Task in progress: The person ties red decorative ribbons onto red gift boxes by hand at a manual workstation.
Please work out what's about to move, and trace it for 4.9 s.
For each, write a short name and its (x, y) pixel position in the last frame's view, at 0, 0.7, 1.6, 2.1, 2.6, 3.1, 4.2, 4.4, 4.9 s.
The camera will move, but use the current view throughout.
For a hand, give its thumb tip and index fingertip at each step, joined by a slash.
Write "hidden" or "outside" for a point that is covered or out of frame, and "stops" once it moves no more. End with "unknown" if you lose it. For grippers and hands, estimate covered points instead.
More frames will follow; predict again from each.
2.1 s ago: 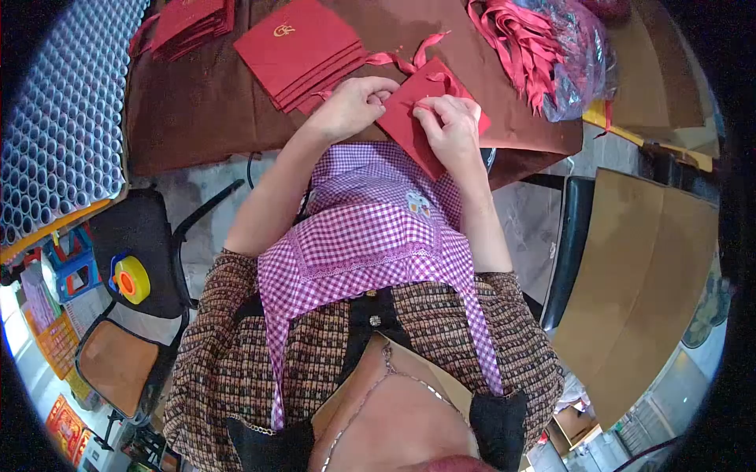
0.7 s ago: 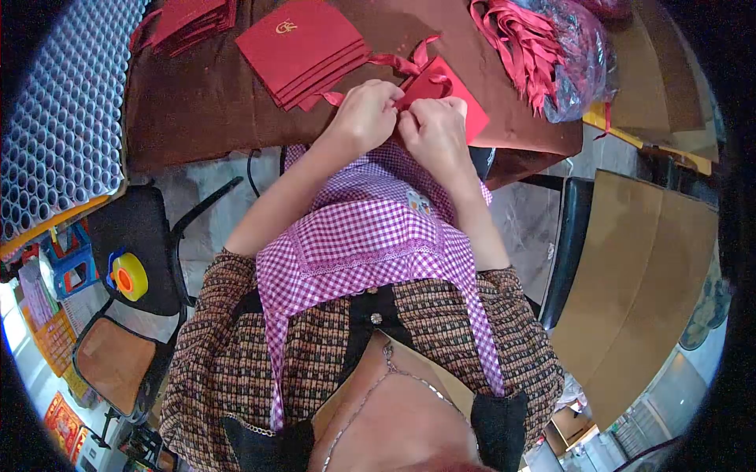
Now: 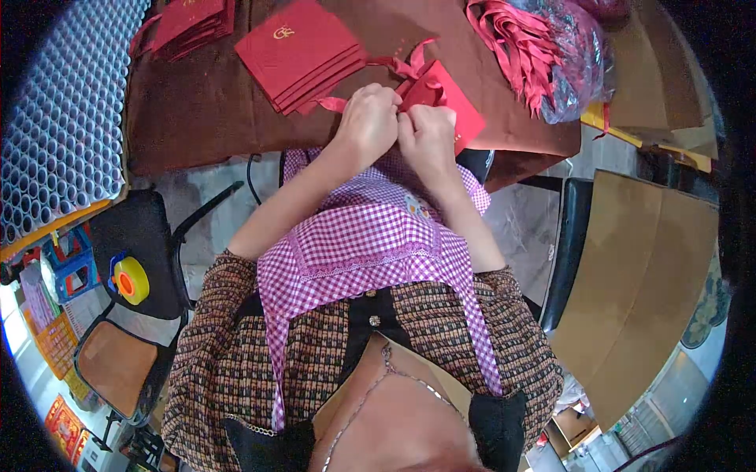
red paper gift bag with gold logo: (437, 112) (437, 115) (426, 137) (434, 153) (446, 167) (444, 167) (452, 156) (447, 124) (484, 120)
red ribbon: (436, 91) (435, 92) (415, 129) (429, 157) (454, 157) (456, 159) (456, 103) (427, 78) (460, 87)
left hand: (388, 104)/(392, 102) (387, 113)/(389, 99) (386, 113)/(395, 105) (412, 132)/(415, 111) (422, 140)/(425, 133) (425, 151)/(434, 138) (417, 125)/(417, 123) (398, 83)/(401, 84) (431, 141)/(442, 36)
right hand: (400, 118)/(410, 127) (403, 118)/(411, 127) (427, 108)/(428, 87) (435, 119)/(436, 115) (448, 123)/(445, 118) (442, 140)/(441, 136) (497, 73)/(491, 71) (496, 130)/(500, 84) (542, 156)/(530, 127)

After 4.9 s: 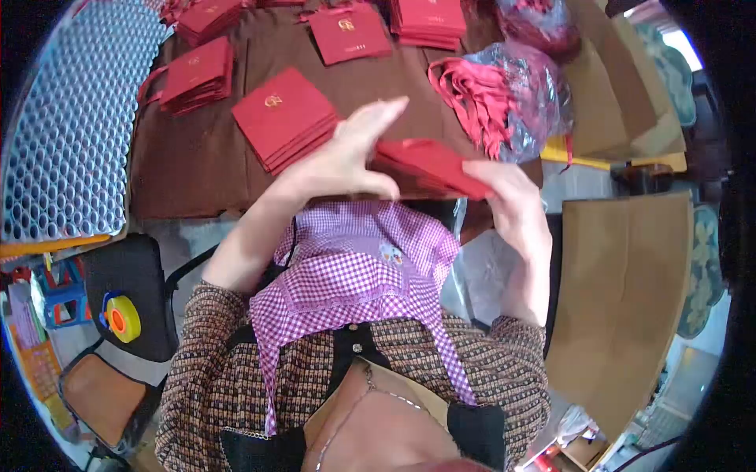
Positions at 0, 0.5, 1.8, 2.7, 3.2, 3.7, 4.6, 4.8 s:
red paper gift bag with gold logo: (430, 168) (459, 158) (338, 25) (352, 58) stops
red paper gift bag with gold logo: (283, 112) (283, 112) (287, 110) (289, 115) (377, 179) (390, 184) stops
red ribbon: (408, 144) hidden (330, 5) (341, 5) hidden hidden hidden hidden
red ribbon: hidden hidden hidden hidden hidden (445, 97) (438, 123) (439, 124)
left hand: (393, 191)/(397, 102) (395, 194)/(396, 196) (253, 100)/(243, 84) (262, 93)/(255, 85) (354, 154)/(352, 145) (365, 163)/(366, 158) (368, 168)/(368, 150) (366, 169)/(367, 150)
right hand: (489, 191)/(474, 168) (524, 168)/(506, 154) (362, 54)/(349, 32) (468, 131)/(475, 131) (464, 140)/(463, 130) (437, 137)/(433, 130) (397, 150)/(400, 144) (399, 151)/(403, 146)

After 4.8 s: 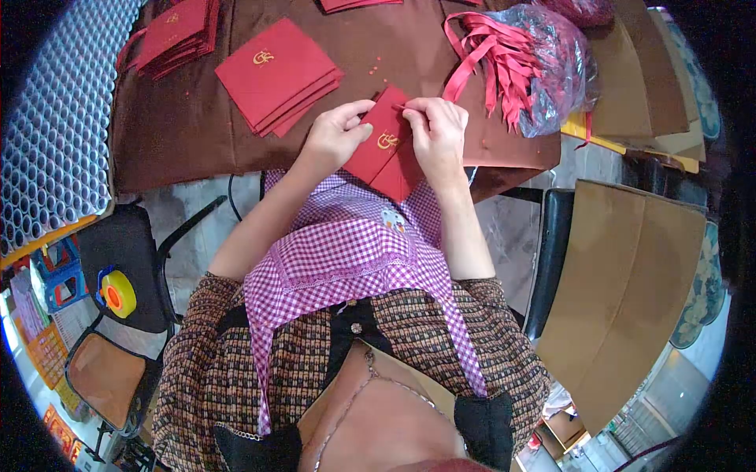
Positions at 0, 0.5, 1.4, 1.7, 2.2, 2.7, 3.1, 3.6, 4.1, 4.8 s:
red paper gift bag with gold logo: (392, 145) (391, 146) (389, 152) (388, 152) (386, 156) (382, 158) (383, 160) (382, 160) (378, 162) (377, 164)
red ribbon: (457, 85) (459, 91) (456, 94) (457, 96) (456, 96) (453, 99) (451, 103) stops
right hand: (408, 112)/(413, 107) (396, 115)/(404, 114) (394, 119)/(404, 124) (395, 120)/(406, 124) (405, 117)/(413, 124) (389, 122)/(399, 126) (385, 122)/(397, 126) (388, 125)/(398, 128) (387, 133)/(396, 135) (386, 130)/(395, 134)

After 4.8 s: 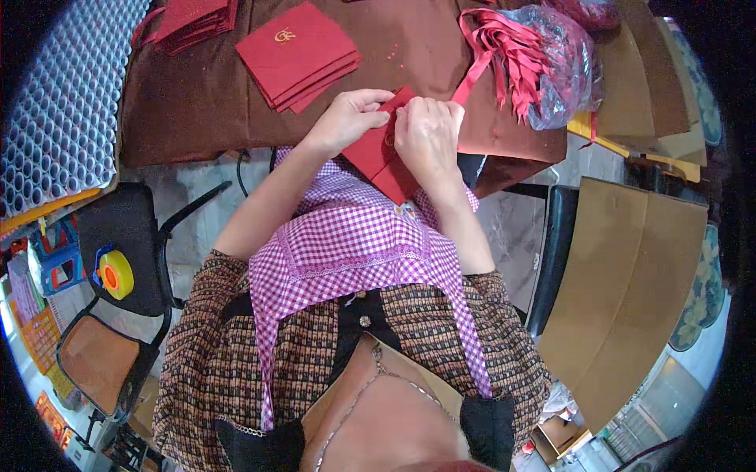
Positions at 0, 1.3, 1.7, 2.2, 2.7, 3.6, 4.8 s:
red paper gift bag with gold logo: (392, 144) (406, 155) (412, 152) stops
red ribbon: (463, 91) (423, 124) (400, 102) (391, 105) (436, 115) (421, 113) (427, 117)
left hand: (388, 118)/(394, 97) (405, 115)/(412, 108) (360, 77)/(367, 84) (333, 96)/(333, 82) (378, 136)/(370, 119) (360, 130)/(365, 123) (370, 132)/(375, 123)
right hand: (403, 110)/(412, 115) (426, 115)/(428, 108) (437, 115)/(441, 109) (434, 110)/(437, 104) (473, 91)/(474, 86) (450, 124)/(445, 116) (392, 141)/(398, 137)

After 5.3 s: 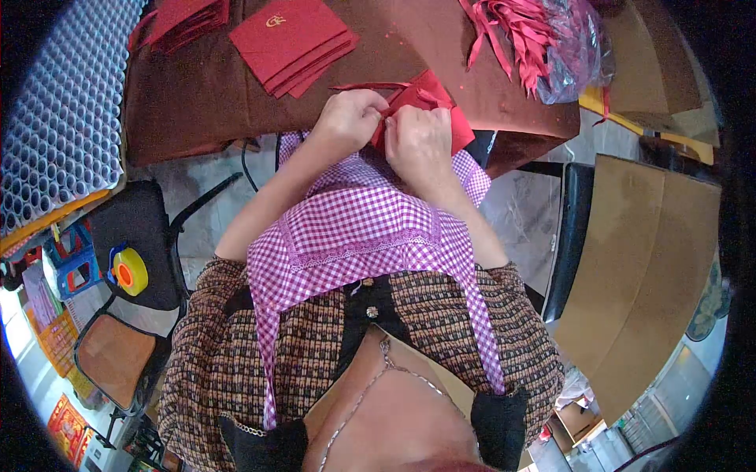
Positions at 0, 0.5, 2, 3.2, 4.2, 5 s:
red paper gift bag with gold logo: (421, 124) (419, 126) (410, 139) (417, 139) (420, 137) (412, 133)
red ribbon: (428, 96) (425, 98) (402, 97) (414, 95) (436, 100) (420, 95)
left hand: (374, 112)/(379, 104) (373, 119)/(376, 109) (380, 125)/(390, 121) (392, 127)/(393, 124) (397, 127)/(402, 117) (381, 102)/(395, 93)
right hand: (390, 122)/(401, 126) (392, 122)/(401, 125) (405, 128)/(407, 116) (411, 136)/(414, 122) (450, 90)/(452, 85) (461, 82)/(456, 85)

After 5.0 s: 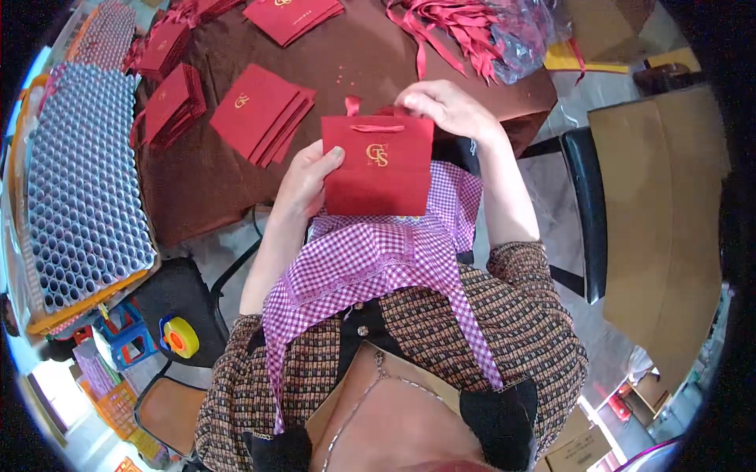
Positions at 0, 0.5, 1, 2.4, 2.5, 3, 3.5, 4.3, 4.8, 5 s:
red paper gift bag with gold logo: (377, 165) (348, 147) (372, 124) (359, 147) (359, 147) (358, 148) (356, 150) (358, 152) (363, 160) (368, 160)
red ribbon: (376, 127) (336, 103) (318, 94) (301, 117) (303, 117) (305, 118) (305, 117) (308, 120) (321, 124) (320, 126)
red ribbon: (422, 59) (422, 59) (422, 59) (400, 75) (399, 74) (394, 84) (391, 82) (362, 128) (367, 141) (375, 140)
left hand: (339, 148)/(351, 135) (316, 131)/(326, 115) (330, 120)/(317, 104) (336, 134)/(334, 119) (336, 133)/(334, 120) (338, 135)/(334, 118) (335, 134)/(334, 115) (337, 141)/(338, 117) (347, 144)/(357, 138) (356, 144)/(361, 137)
right hand: (405, 101)/(407, 105) (403, 135)/(391, 89) (406, 150)/(395, 134) (358, 117)/(359, 109) (358, 120)/(359, 113) (352, 120)/(357, 120) (351, 122)/(357, 122) (361, 107)/(356, 99) (360, 125)/(352, 122) (367, 125)/(362, 121)

